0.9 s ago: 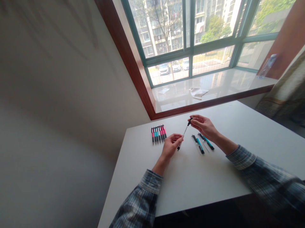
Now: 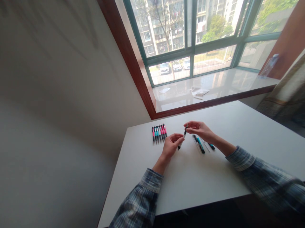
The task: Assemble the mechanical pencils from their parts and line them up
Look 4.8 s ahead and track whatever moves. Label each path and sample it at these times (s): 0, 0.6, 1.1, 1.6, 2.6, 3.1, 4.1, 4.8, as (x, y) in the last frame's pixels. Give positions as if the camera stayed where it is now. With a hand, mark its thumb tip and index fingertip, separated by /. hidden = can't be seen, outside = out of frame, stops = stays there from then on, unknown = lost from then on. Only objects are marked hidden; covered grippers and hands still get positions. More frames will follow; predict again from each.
right hand: (187, 130)/(184, 127) (187, 128)/(186, 128) (187, 129)/(188, 131) (187, 128)/(187, 128) (187, 128)/(187, 129) (188, 128)/(187, 129) (187, 129)/(191, 132) (188, 126)/(187, 127)

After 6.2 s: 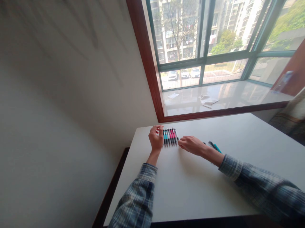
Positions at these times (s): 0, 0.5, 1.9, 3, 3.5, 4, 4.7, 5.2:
black pencil grip section: (204, 143) (204, 143) (204, 143) (204, 143) (204, 143) (204, 143) (205, 142) (195, 141)
left hand: (161, 127)/(163, 128) (162, 127)/(165, 128) (165, 128)/(167, 130) (174, 131)/(176, 133) (175, 131)/(176, 133) (175, 131)/(177, 134) (175, 131)/(177, 134) (202, 143)/(198, 139)
right hand: (181, 144)/(183, 148) (180, 144)/(182, 147) (203, 126)/(202, 127) (209, 147)/(202, 140) (209, 148)/(202, 140) (208, 144)/(202, 136) (207, 146)/(202, 137) (198, 146)/(192, 136)

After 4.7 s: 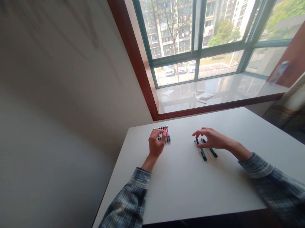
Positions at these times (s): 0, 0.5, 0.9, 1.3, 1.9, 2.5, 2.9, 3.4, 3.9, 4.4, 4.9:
black pencil grip section: (197, 141) (186, 141) (182, 140) (182, 141) (183, 142) (183, 143) (182, 143) (182, 143) (183, 143) (183, 142) (183, 140)
small metal cone tip: (194, 141) (194, 140) (194, 140) (191, 137) (188, 141) (188, 142) (188, 142) (188, 142) (188, 143) (188, 144) (186, 146)
left hand: (165, 132)/(167, 135) (191, 145)/(188, 140) (184, 143)/(182, 142) (184, 143)/(183, 142) (185, 144)/(185, 143) (185, 144)/(184, 143) (186, 144)/(185, 143) (186, 145)/(185, 143) (187, 145)/(185, 144) (187, 144)/(184, 139) (187, 143)/(186, 140)
right hand: (198, 146)/(193, 137) (187, 148)/(180, 138) (195, 141)/(194, 139) (192, 138)/(191, 138) (190, 142)/(189, 140) (190, 142)/(191, 144) (190, 144)/(189, 141) (190, 143)/(191, 144) (190, 143)/(192, 146) (189, 144)/(192, 147) (189, 146)/(188, 145)

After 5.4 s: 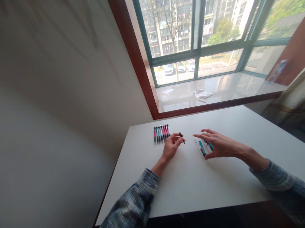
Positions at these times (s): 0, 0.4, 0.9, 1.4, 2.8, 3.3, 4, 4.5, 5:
black pencil grip section: (182, 136) (181, 136) (183, 138) (182, 138) (181, 138) (181, 138) (182, 139) (179, 136) (172, 133)
teal pencil barrel: (203, 149) (197, 143) (186, 144) (186, 145) (182, 144) (183, 143) (184, 144) (181, 142) (175, 138)
thin white lead tube: (199, 150) (199, 150) (199, 150) (199, 150) (199, 150) (199, 150) (199, 150) (199, 150) (194, 156)
left hand: (184, 138)/(183, 137) (184, 139)/(183, 137) (185, 138)/(185, 136) (186, 139)/(185, 137) (185, 141)/(184, 138) (186, 141)/(184, 139) (188, 142)/(186, 140) (184, 139)/(182, 137) (177, 134)/(174, 132)
right hand: (206, 158)/(193, 135) (200, 151)/(190, 132) (190, 149)/(181, 133) (189, 150)/(180, 134) (190, 134)/(185, 134) (188, 133)/(188, 131) (185, 137)/(185, 136) (197, 137)/(199, 140) (200, 156)/(201, 160)

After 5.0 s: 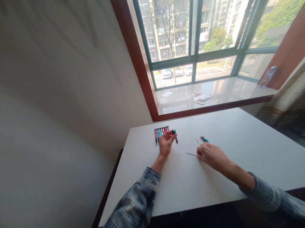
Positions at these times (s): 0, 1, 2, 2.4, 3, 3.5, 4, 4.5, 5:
black pencil grip section: (173, 133) (182, 137) (179, 135) (179, 135) (179, 135) (179, 135) (183, 138) stops
teal pencil barrel: (176, 137) (183, 140) (181, 139) (182, 140) (181, 139) (181, 139) (184, 144) stops
thin white lead tube: (193, 155) (188, 124) (179, 130) (179, 129) (180, 129) (180, 128) (187, 131) stops
tiny metal spring: hidden hidden (198, 137) (198, 137) (194, 139) (190, 140) (191, 125) (191, 126) (189, 129)
left hand: (177, 134)/(175, 132) (186, 139)/(184, 137) (183, 138)/(181, 135) (183, 137)/(181, 135) (183, 137)/(181, 135) (183, 137)/(181, 135) (187, 141)/(186, 139) stops
right hand: (200, 154)/(200, 158) (187, 125)/(187, 126) (199, 138)/(199, 138) (198, 137)/(200, 139) (195, 138)/(196, 139) (190, 141)/(190, 142) (192, 126)/(191, 126) (193, 126)/(193, 123) (191, 130)/(189, 127)

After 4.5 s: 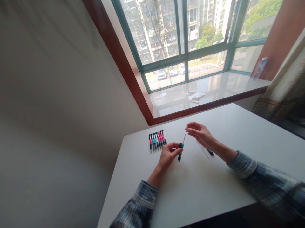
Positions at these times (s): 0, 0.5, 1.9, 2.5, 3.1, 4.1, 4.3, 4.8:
black pencil grip section: (181, 146) (180, 145) (189, 130) (189, 128) (187, 130) (183, 139) stops
small metal cone tip: hidden hidden (184, 132) (190, 123) (189, 124) hidden hidden hidden
right hand: (187, 130)/(187, 126) (185, 135)/(184, 131) (186, 132)/(187, 130) (189, 127)/(189, 124) (188, 129)/(185, 126) (184, 138)/(182, 136) (184, 139)/(185, 139) (185, 135)/(184, 135)

